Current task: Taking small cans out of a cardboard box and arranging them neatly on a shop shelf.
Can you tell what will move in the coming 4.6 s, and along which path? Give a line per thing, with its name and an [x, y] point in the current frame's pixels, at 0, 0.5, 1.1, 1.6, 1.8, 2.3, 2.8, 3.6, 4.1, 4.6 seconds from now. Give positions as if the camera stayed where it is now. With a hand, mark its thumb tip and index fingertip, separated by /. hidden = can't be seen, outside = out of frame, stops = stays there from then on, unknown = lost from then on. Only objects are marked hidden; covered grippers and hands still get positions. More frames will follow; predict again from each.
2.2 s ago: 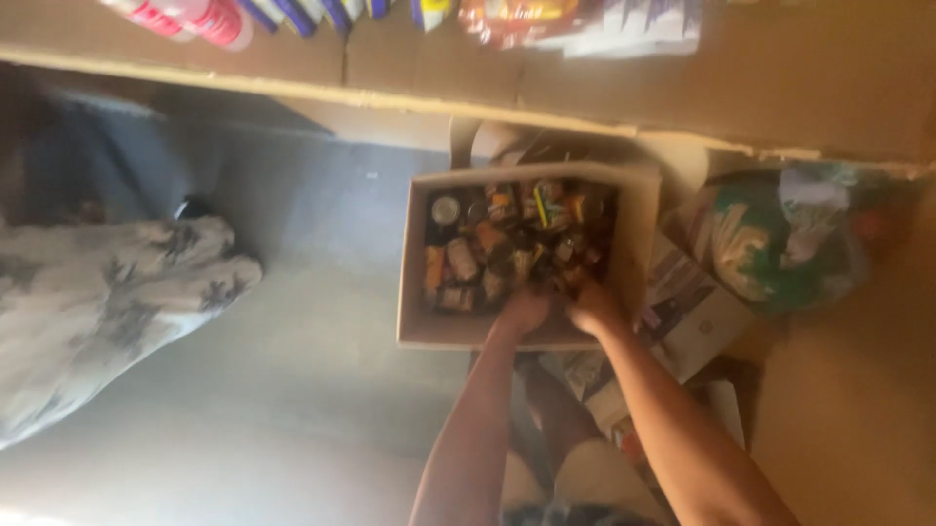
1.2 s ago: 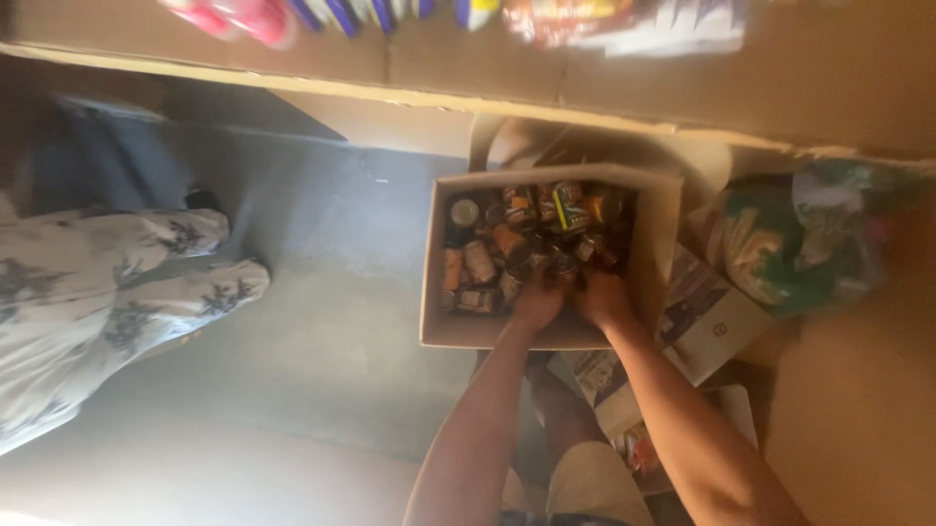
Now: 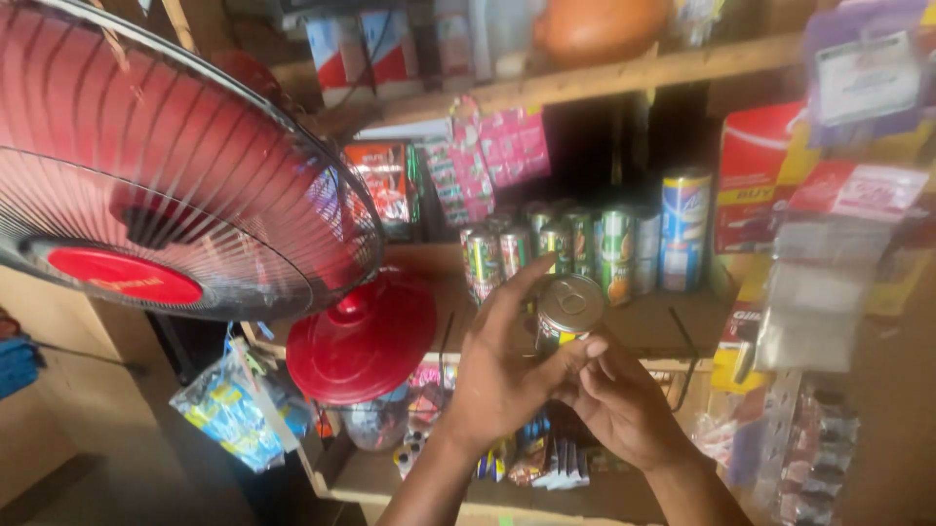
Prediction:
green sardine can with yellow stripe: [567, 319] [605, 312] [622, 318] [633, 316] [643, 326] [599, 313] [553, 241] [525, 307] [517, 291] [506, 282]
left hand: [599, 351]/[552, 263] [593, 276]/[589, 247] [611, 281]/[609, 239] [693, 385]/[662, 279] [694, 391]/[671, 287] [560, 277]/[587, 259] [555, 244]/[532, 196] [502, 269]/[492, 252] [498, 262]/[475, 228] [489, 247]/[468, 225]
right hand: [591, 363]/[562, 324] [642, 367]/[601, 296] [699, 323]/[604, 310] [607, 361]/[628, 291] [613, 355]/[635, 290] [589, 377]/[640, 317] [540, 267]/[569, 211] [512, 326]/[552, 286] [504, 311]/[542, 267] [489, 300]/[506, 269]

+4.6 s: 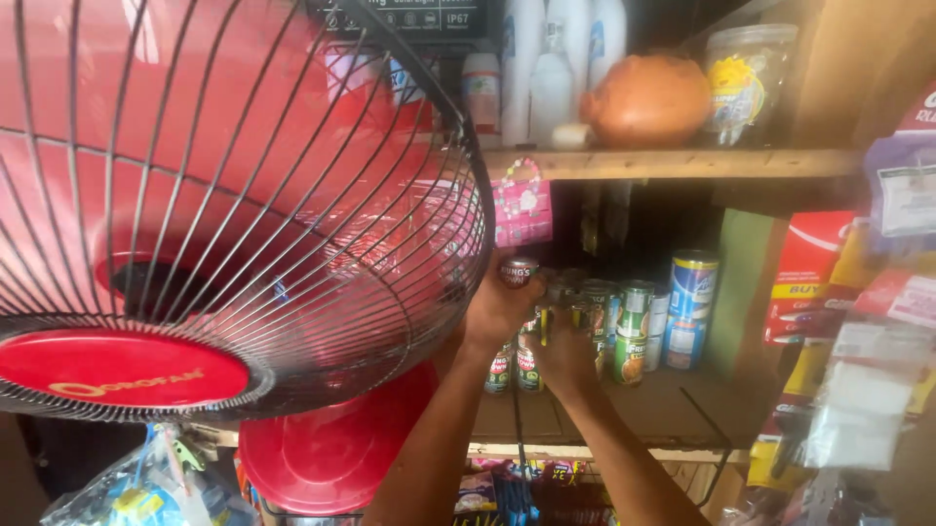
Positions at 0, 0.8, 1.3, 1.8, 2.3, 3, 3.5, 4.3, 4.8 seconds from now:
green sardine can with yellow stripe: [547, 319] [531, 318] hidden hidden hidden hidden [579, 259] stops
dark red sardine can: [516, 278] [477, 255] [448, 268] [462, 322] hidden hidden [477, 310] stops
left hand: [543, 279]/[515, 253] [498, 257]/[475, 232] [463, 268]/[439, 246] [482, 320]/[449, 304] [488, 317]/[479, 307] [481, 303]/[484, 300] [564, 458]/[563, 450] outside outside
right hand: [524, 337]/[545, 305] [536, 321]/[545, 301] [513, 307]/[517, 288] [484, 286]/[480, 279] [483, 289]/[482, 285] [483, 288]/[483, 272] [575, 450]/[573, 445] outside outside

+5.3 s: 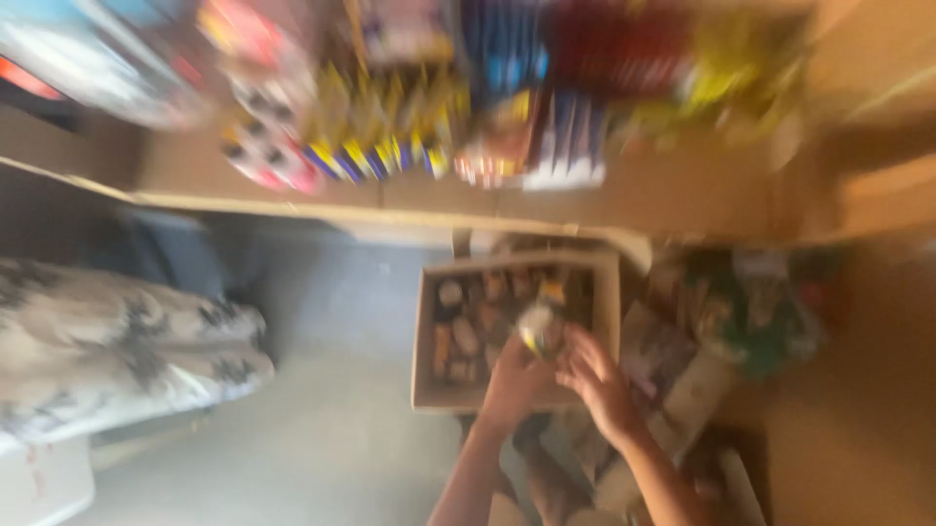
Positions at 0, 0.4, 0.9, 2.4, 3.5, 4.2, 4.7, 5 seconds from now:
green sardine can with yellow stripe: [540, 330] [703, 349] hidden hidden hidden hidden hidden hidden
right hand: [578, 357]/[571, 334] [758, 376]/[671, 250] unknown

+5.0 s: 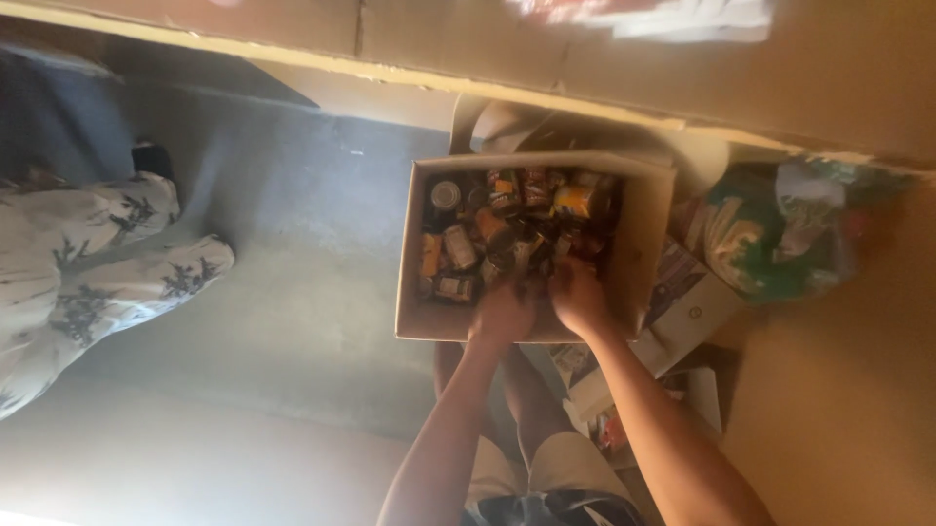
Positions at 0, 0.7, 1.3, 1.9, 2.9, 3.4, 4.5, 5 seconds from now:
left hand: [532, 284]/[520, 265] [556, 234]/[556, 227] [556, 270]/[553, 238] unknown
right hand: [556, 274]/[557, 262] [561, 200]/[556, 165] [553, 244]/[572, 194] outside unknown

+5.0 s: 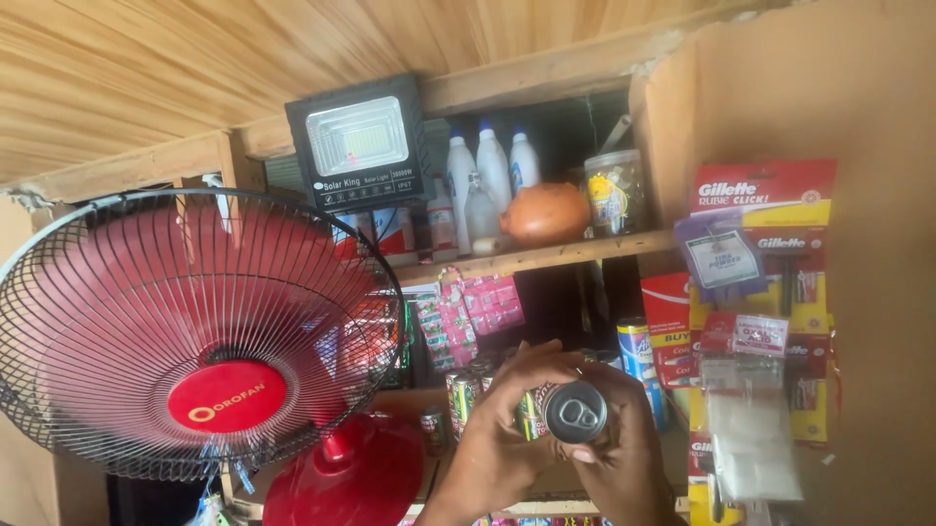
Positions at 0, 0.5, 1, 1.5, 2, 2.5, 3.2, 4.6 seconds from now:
green Young's Town sardine can: [570, 412] [535, 367] [565, 339] [558, 364] stops
left hand: [586, 447]/[571, 382] [503, 341]/[513, 320] [547, 351]/[527, 322] [550, 409]/[535, 386] [545, 404]/[538, 387] [546, 405]/[528, 384] [547, 407]/[531, 387] outside
right hand: [559, 427]/[587, 375] [527, 414]/[557, 364] [547, 373]/[569, 337] [552, 387]/[568, 362] [545, 391]/[559, 374] [546, 397]/[557, 378] [551, 395]/[562, 377] outside

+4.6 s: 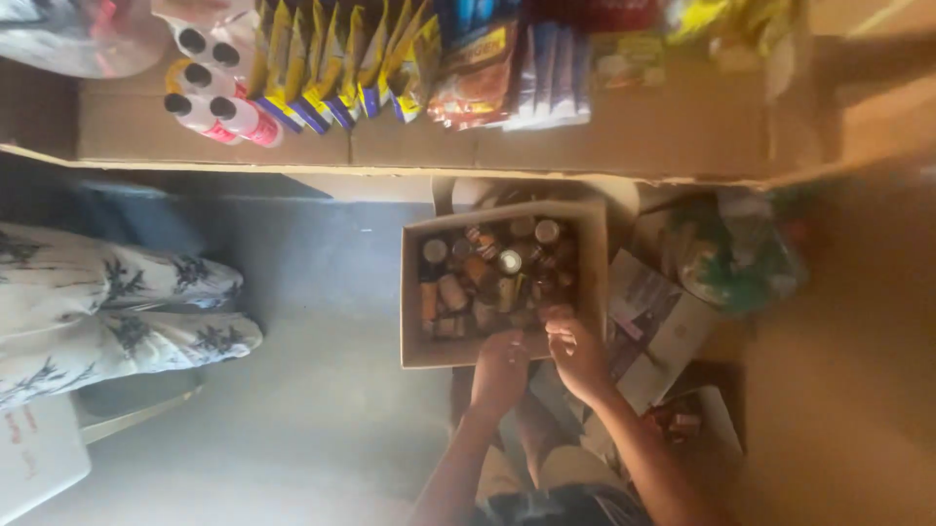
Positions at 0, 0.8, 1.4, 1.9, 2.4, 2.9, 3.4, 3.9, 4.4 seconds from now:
left hand: [518, 344]/[517, 329] [522, 319]/[521, 308] [540, 316]/[527, 300] [528, 328]/[513, 308] [550, 318]/[510, 243] unknown
right hand: [550, 335]/[548, 323] [548, 314]/[546, 302] [510, 294]/[516, 275] [523, 308]/[518, 288] [592, 310]/[576, 266] unknown

